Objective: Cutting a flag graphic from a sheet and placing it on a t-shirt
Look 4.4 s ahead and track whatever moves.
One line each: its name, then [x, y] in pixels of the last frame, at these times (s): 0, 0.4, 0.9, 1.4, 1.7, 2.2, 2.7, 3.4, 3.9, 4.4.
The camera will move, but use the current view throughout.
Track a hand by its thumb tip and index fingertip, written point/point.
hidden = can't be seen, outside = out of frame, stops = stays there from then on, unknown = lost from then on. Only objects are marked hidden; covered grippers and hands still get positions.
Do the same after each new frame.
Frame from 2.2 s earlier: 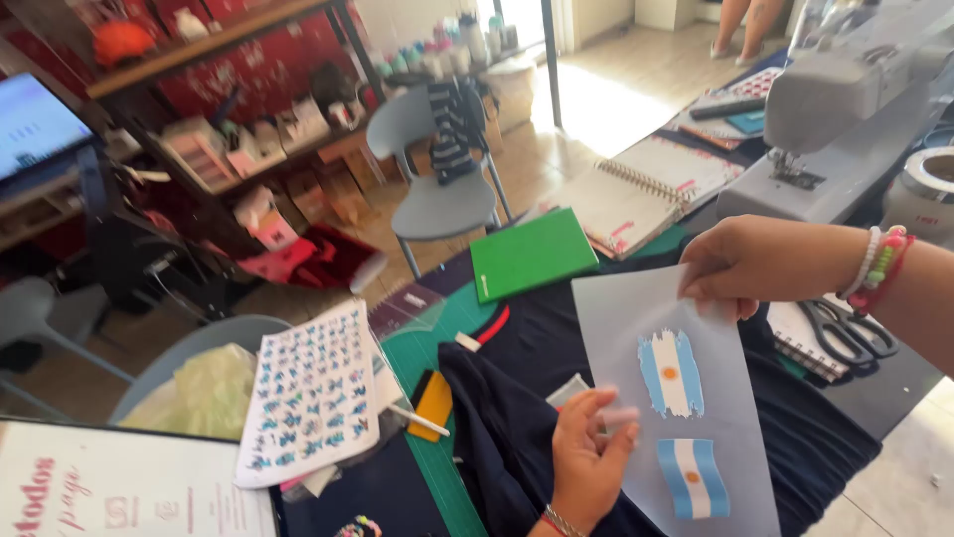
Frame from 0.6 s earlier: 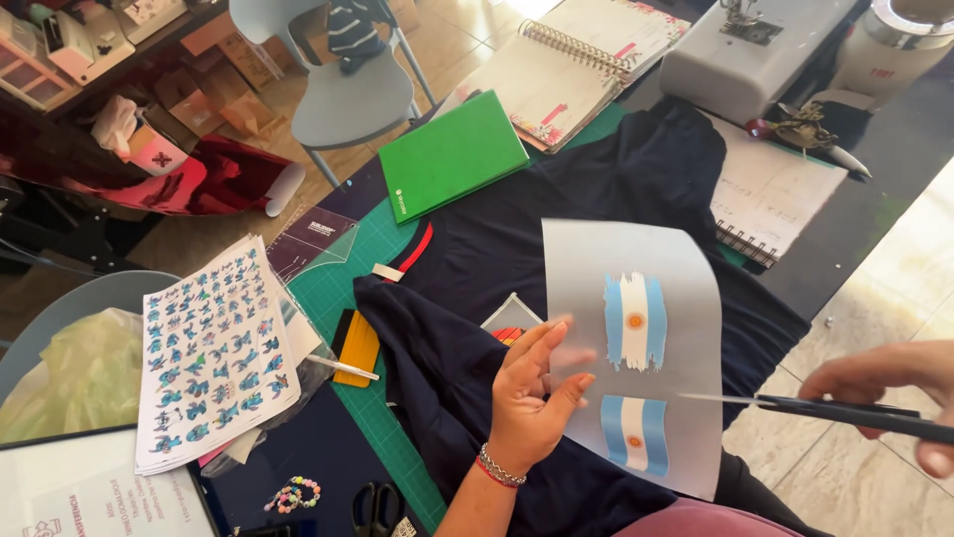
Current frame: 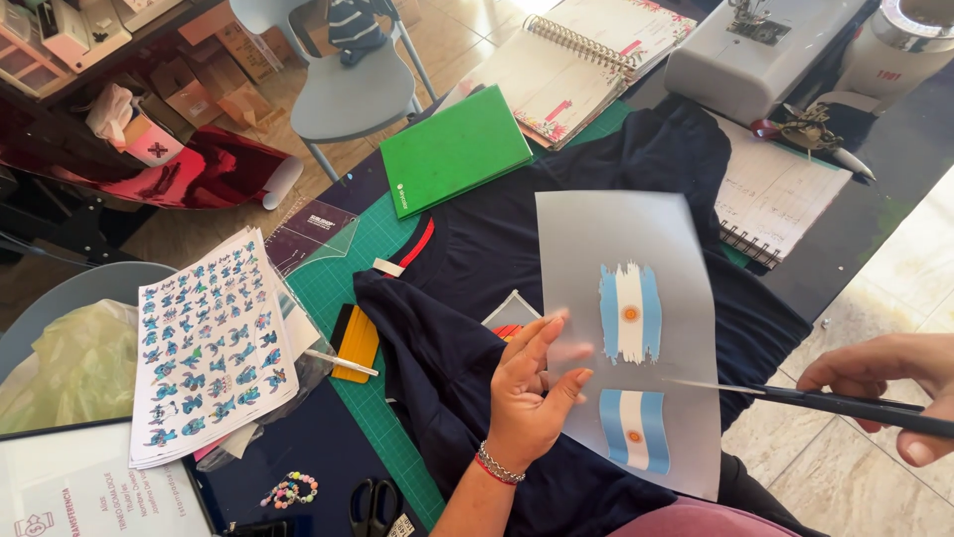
transfer sheet with brush-stroke Argentina flag: [630, 313] [631, 316] [641, 322] [638, 317] [643, 322] [634, 323] [641, 329] [564, 307] [509, 286] [542, 274]
transfer piece with wavy Argentina flag: [635, 433] [635, 433] [644, 435] [649, 437] [655, 441] [656, 443] [657, 447] [618, 414] [555, 372] [421, 272]
large gray-handled scissors: [797, 397] [797, 398] [782, 402] [792, 401] [765, 400] [747, 395] [730, 395] [619, 243] stops
left hand: [586, 376]/[559, 323] [587, 377]/[560, 324] [596, 383]/[572, 328] [613, 414]/[573, 320] [619, 413]/[579, 320] [619, 408]/[581, 319] [623, 414]/[587, 324] [587, 393]/[546, 301] [549, 403]/[513, 293] [525, 315]/[524, 302]
right hand: [905, 455]/[802, 406] [894, 450]/[814, 401] [863, 451]/[781, 409] [870, 450]/[796, 407] [840, 447]/[765, 412] [797, 452]/[747, 411] [784, 447]/[732, 409] unknown

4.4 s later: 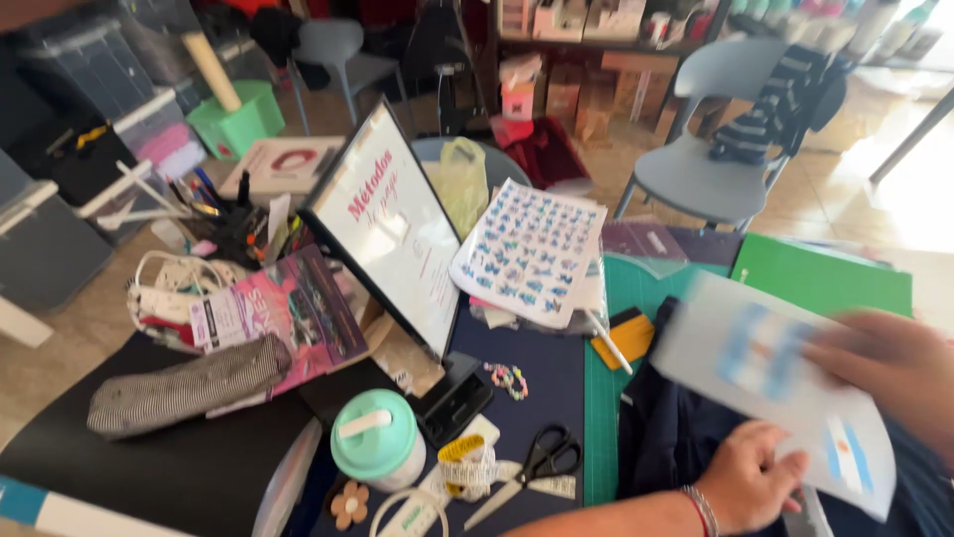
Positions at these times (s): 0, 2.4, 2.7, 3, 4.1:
transfer sheet with brush-stroke Argentina flag: [847, 455] [861, 460] [846, 498] [853, 516] [933, 477]
left hand: [796, 468]/[789, 457] [746, 527]/[739, 491] [795, 492]/[792, 465] [790, 502]/[796, 460] [850, 476]/[860, 421]
right hand: [778, 330]/[780, 332] [613, 290]/[611, 279] [743, 305]/[730, 281] outside outside

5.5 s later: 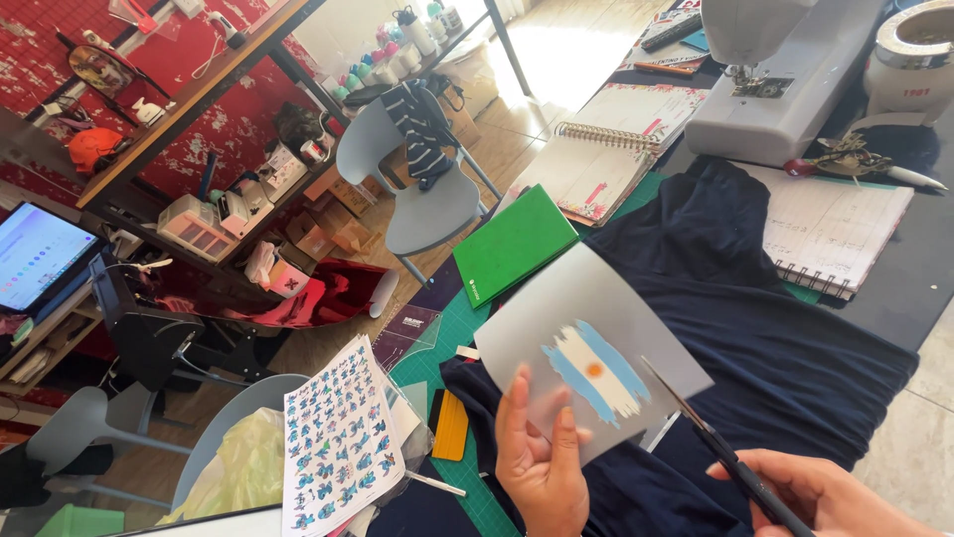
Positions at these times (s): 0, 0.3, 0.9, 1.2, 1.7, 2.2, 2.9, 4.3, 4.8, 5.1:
transfer sheet with brush-stroke Argentina flag: [593, 370] [625, 375] [653, 384] [662, 390] [679, 416] [673, 477] [677, 476] [702, 502] [680, 419] [650, 405]
large gray-handled scissors: [715, 443] [730, 441] [739, 424] [741, 426] [748, 410] [813, 446] [811, 448] [765, 404] [763, 309] [777, 314]
left hand: [565, 415]/[520, 384] [595, 420]/[550, 382] [616, 423]/[577, 382] [624, 428]/[585, 385] [633, 438]/[606, 385] [619, 467]/[623, 418] [624, 468]/[627, 416] [646, 486]/[659, 437] [598, 477]/[624, 392] [627, 426]/[609, 427]
right hand: [745, 535]/[709, 477] [739, 517]/[710, 465] [749, 496]/[708, 448] [746, 481]/[718, 465] [781, 487]/[733, 447] [916, 528]/[815, 461] [893, 521]/[813, 472] [781, 480]/[732, 412] [708, 368]/[710, 329] [703, 381]/[713, 345]

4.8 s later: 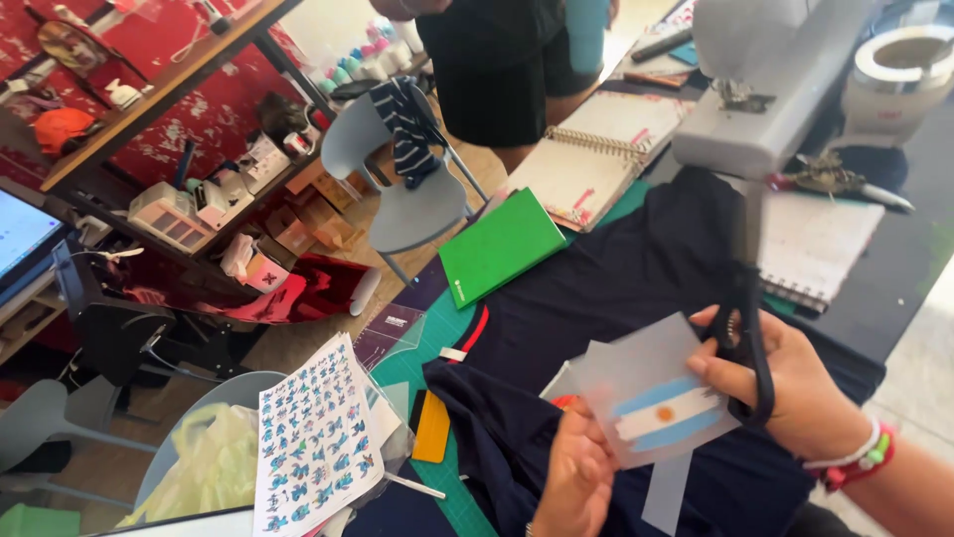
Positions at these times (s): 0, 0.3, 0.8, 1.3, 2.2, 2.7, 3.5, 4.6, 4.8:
transfer sheet with brush-stroke Argentina flag: [663, 410] [633, 399] [570, 396] [593, 404] [608, 420] [623, 433] [575, 405] [517, 379] [524, 375]
large gray-handled scissors: [745, 306] [755, 313] [747, 425] [742, 430] [725, 440] [713, 441] [710, 349] [680, 363] [680, 363]
left hand: [585, 464]/[610, 384] [610, 419]/[594, 420] [536, 403]/[528, 400] [563, 413]/[552, 402] [580, 418]/[572, 404] [596, 429]/[586, 410] [547, 409]/[535, 399] [490, 391]/[487, 389] [493, 389]/[488, 385]
right hand: [691, 362]/[693, 325] [685, 376]/[696, 341] [823, 490]/[741, 418] [779, 489]/[726, 430] [749, 502]/[708, 456] [727, 490]/[687, 456] [722, 415]/[740, 360] [873, 380]/[853, 386] [830, 373]/[812, 371]

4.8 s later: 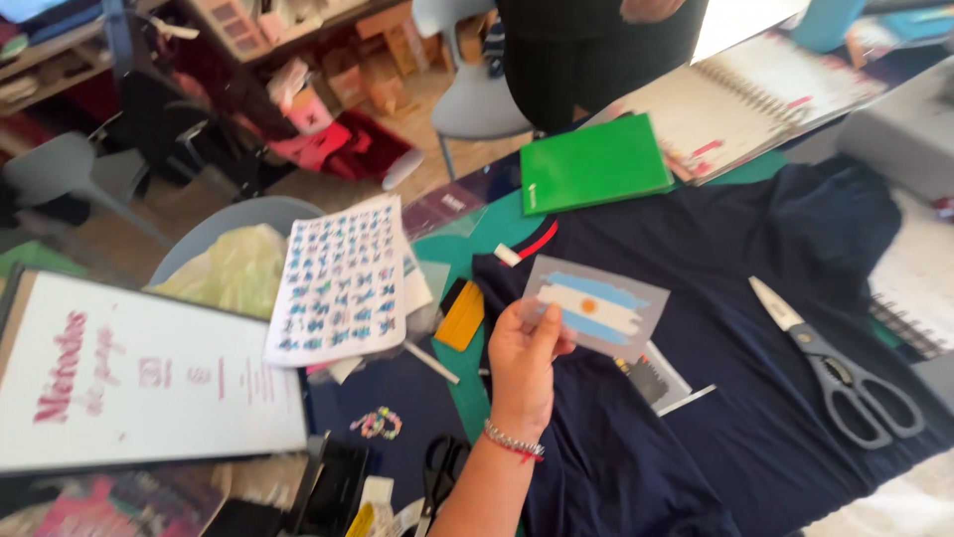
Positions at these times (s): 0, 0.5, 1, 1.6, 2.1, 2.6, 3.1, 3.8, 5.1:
transfer sheet with brush-stroke Argentina flag: [590, 306] [644, 377] [633, 397] [691, 443] [622, 414] [588, 324] [575, 472] [574, 447] [611, 444]
left hand: [554, 308]/[546, 302] [602, 377]/[599, 365] [592, 422]/[587, 403] [531, 491]/[513, 453] [525, 489]/[489, 426] outside/[513, 433] outside/[526, 489] outside outside/[546, 505]
right hand: [889, 423]/[866, 413] [699, 399]/[696, 383] [682, 413]/[685, 417] [670, 455]/[661, 431] [674, 433]/[672, 432] [593, 368]/[598, 370] [619, 466]/[623, 471] [627, 462]/[629, 467] [643, 450]/[646, 443]

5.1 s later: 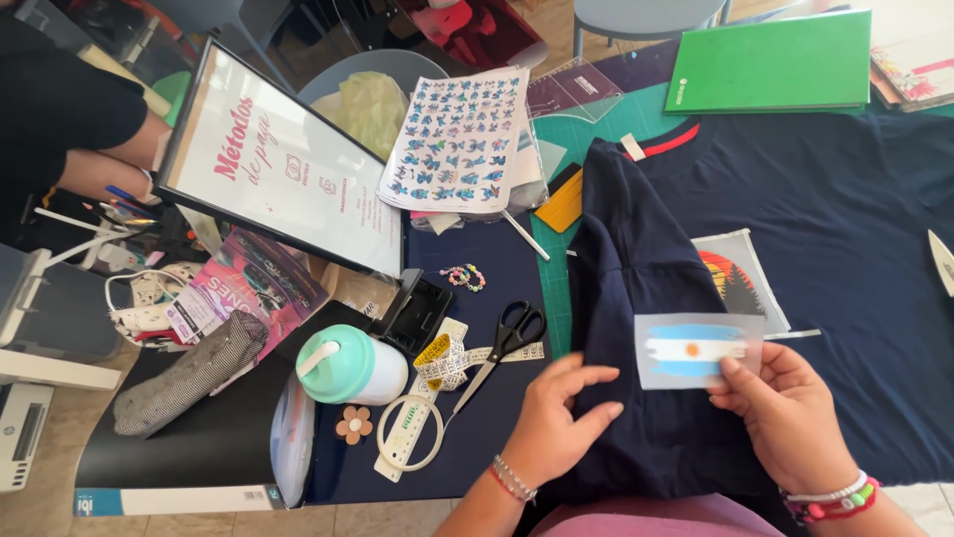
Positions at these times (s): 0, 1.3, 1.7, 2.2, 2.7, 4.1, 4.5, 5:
transfer sheet with brush-stroke Argentina flag: [693, 351] [649, 373] stops
left hand: [617, 410]/[616, 376] [608, 440]/[621, 381] [607, 440]/[616, 374] [608, 442]/[617, 373] [608, 444]/[619, 372] [619, 407]/[605, 361] stops
right hand: [728, 363]/[733, 359] [701, 396]/[726, 338] [697, 398]/[716, 338] [704, 396]/[713, 338] [705, 396]/[710, 340] stops

